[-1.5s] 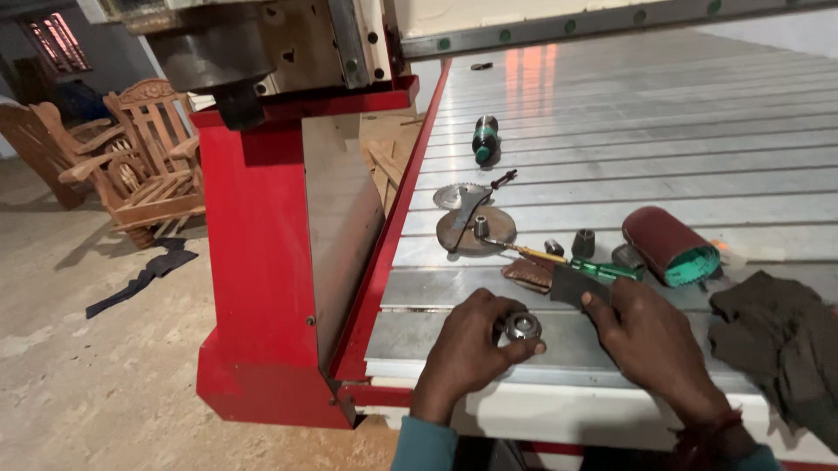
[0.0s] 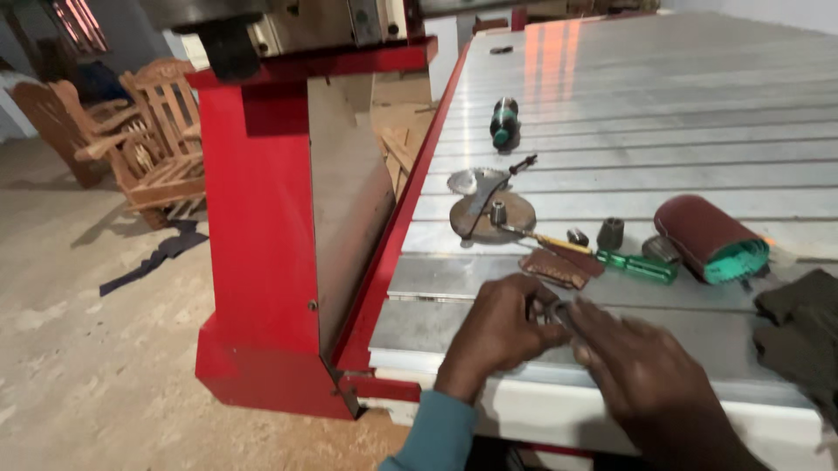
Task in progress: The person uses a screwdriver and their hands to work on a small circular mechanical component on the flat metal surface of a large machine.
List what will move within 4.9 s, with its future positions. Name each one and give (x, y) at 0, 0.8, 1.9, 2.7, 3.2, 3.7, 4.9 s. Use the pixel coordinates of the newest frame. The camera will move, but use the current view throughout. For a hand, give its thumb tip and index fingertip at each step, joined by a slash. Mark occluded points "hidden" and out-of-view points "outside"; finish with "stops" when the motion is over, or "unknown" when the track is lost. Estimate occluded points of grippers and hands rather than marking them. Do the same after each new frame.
round steel collet nut: (553, 315) (556, 307) (552, 319) (548, 313) (565, 311) (557, 314) (571, 312)
small dark sandpaper piece: (566, 313) (565, 293) hidden hidden hidden hidden hidden
left hand: (574, 337)/(552, 308) (585, 330)/(556, 305) (572, 334)/(544, 313) (567, 336)/(545, 304) (586, 334)/(566, 302) (574, 339)/(562, 304) (589, 337)/(585, 279)
right hand: (577, 356)/(573, 308) (594, 326)/(578, 290) (584, 344)/(572, 296) (588, 338)/(579, 291) (597, 331)/(590, 287) (588, 331)/(578, 294) (591, 324)/(582, 288)

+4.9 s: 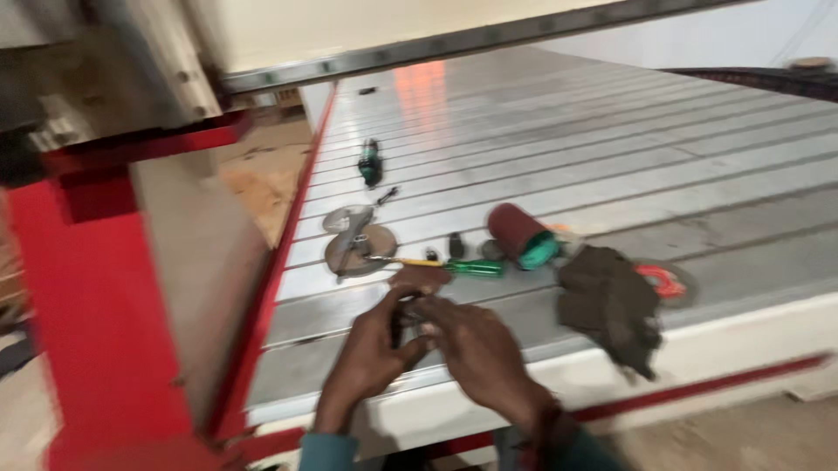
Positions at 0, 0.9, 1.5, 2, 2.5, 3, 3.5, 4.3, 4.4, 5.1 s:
left hand: (431, 340)/(422, 292) (431, 343)/(412, 315) (420, 340)/(405, 317) (424, 339)/(412, 320) (426, 342)/(423, 303) (427, 342)/(424, 312) (429, 344)/(406, 316) (428, 342)/(403, 317) (426, 339)/(406, 314) (430, 339)/(411, 320)
right hand: (427, 330)/(416, 300) (437, 344)/(426, 314) (427, 335)/(410, 305) (441, 340)/(432, 308) (432, 326)/(422, 297) (436, 347)/(430, 313) (459, 283)/(444, 282) (423, 341)/(410, 306) (425, 333)/(416, 303) (435, 336)/(420, 310)

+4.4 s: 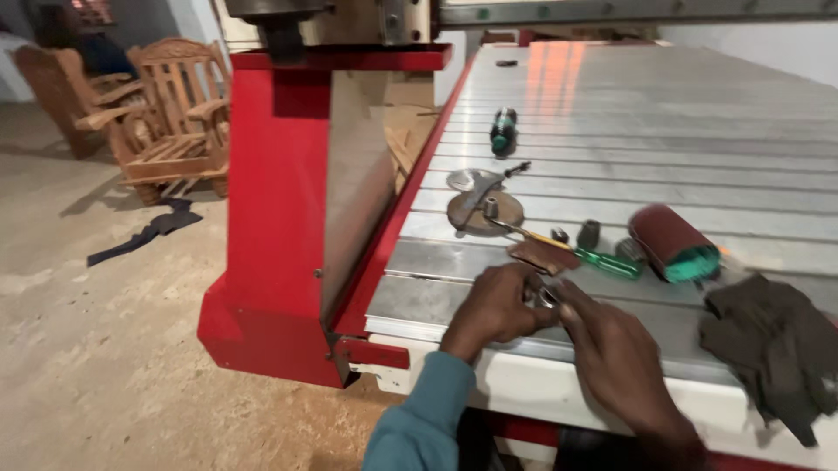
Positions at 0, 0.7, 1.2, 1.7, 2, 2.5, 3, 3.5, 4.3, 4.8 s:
round steel collet nut: (545, 297) (545, 304) (547, 303) (548, 302) (553, 303) (558, 311) (554, 318) (551, 309) (551, 307) (558, 314)
small dark sandpaper piece: hidden hidden hidden hidden hidden (563, 298) (563, 317) (554, 295) (555, 295) (562, 300)
left hand: (561, 323)/(540, 295) (565, 325)/(544, 302) (560, 324)/(546, 300) (559, 323)/(548, 296) (560, 326)/(548, 298) (571, 337)/(554, 299) (569, 338)/(556, 306) (570, 332)/(551, 300) (567, 332)/(555, 302) (573, 337)/(558, 307)
right hand: (565, 317)/(558, 286) (574, 323)/(561, 294) (567, 322)/(556, 288) (574, 322)/(562, 290) (577, 332)/(569, 307) (581, 324)/(572, 292) (573, 336)/(568, 300) (580, 324)/(573, 296) (575, 323)/(572, 295) (578, 319)/(579, 294)

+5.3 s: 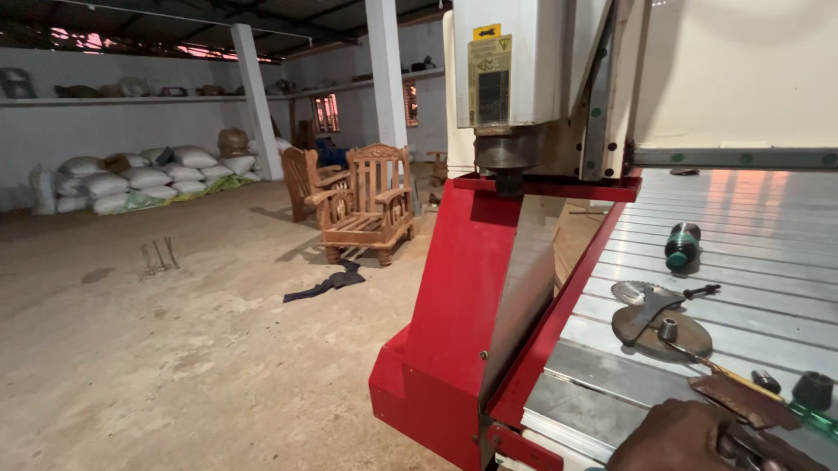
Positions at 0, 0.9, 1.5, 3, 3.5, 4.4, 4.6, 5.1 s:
round steel collet nut: (740, 451) (754, 465) outside outside outside outside outside outside
small dark sandpaper piece: (746, 440) (762, 455) hidden hidden hidden hidden hidden hidden
left hand: (731, 467)/(727, 445) outside/(751, 456) outside/(751, 461) outside/(753, 457) outside/(753, 461) outside outside/(781, 441) outside/(797, 427)
right hand: (685, 456)/(701, 448) (666, 445)/(673, 428) outside/(786, 468) outside/(780, 467) outside/(777, 464) outside/(795, 467) outside outside/(792, 466)

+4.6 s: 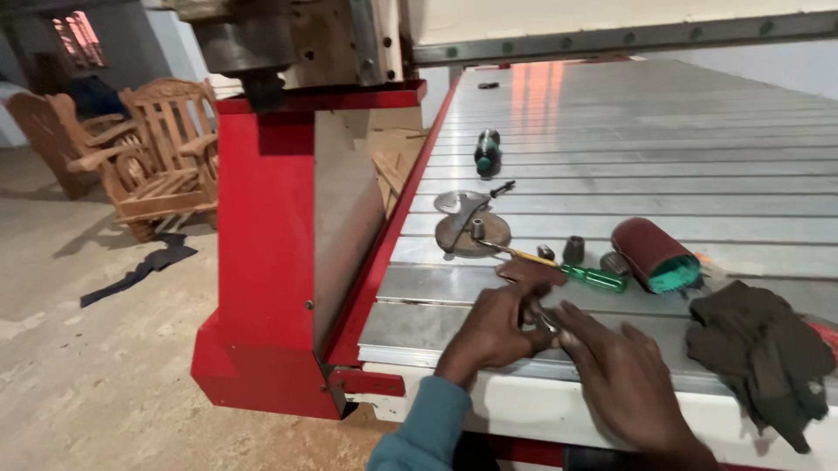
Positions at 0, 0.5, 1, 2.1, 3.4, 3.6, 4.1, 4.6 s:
round steel collet nut: (543, 323) (544, 326) (558, 333) (554, 326) (553, 326) (553, 324) (560, 332) (558, 325)
left hand: (555, 346)/(555, 291) (560, 350)/(561, 278) (556, 348)/(558, 274) (552, 347)/(558, 280) (567, 346)/(559, 279) (560, 344)/(552, 281) (568, 351)/(565, 283) (556, 343)/(554, 276)
right hand: (570, 342)/(561, 315) (569, 337)/(563, 308) (577, 359)/(568, 318) (576, 353)/(570, 315) (580, 349)/(573, 312) (572, 340)/(570, 310) (580, 352)/(573, 311) (581, 356)/(576, 319)

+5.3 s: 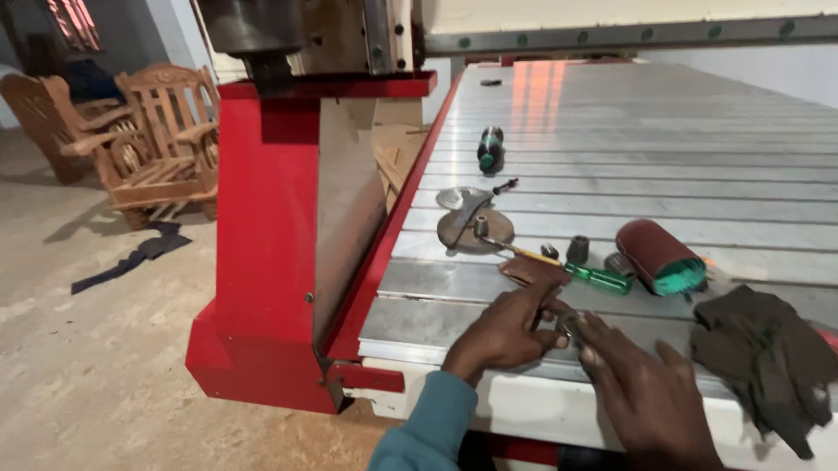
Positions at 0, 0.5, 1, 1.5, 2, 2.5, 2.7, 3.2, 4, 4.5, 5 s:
small dark sandpaper piece: hidden hidden hidden (620, 302) (565, 317) (564, 316) (564, 316) hidden hidden hidden hidden
left hand: (559, 347)/(562, 279) (563, 353)/(565, 286) (557, 341)/(565, 275) (579, 353)/(557, 285) (582, 355)/(560, 318) (576, 349)/(556, 320) (582, 350)/(557, 314) (575, 348)/(565, 321) (565, 356)/(554, 314) (578, 354)/(566, 319) (569, 344)/(561, 319)
right hand: (585, 359)/(579, 318) (583, 345)/(577, 315) (595, 356)/(585, 313) (639, 312)/(627, 296) (588, 342)/(582, 313) (591, 363)/(579, 323) (586, 339)/(580, 309) (591, 366)/(587, 324) (580, 346)/(575, 320) (589, 354)/(577, 318) (586, 349)/(571, 313)

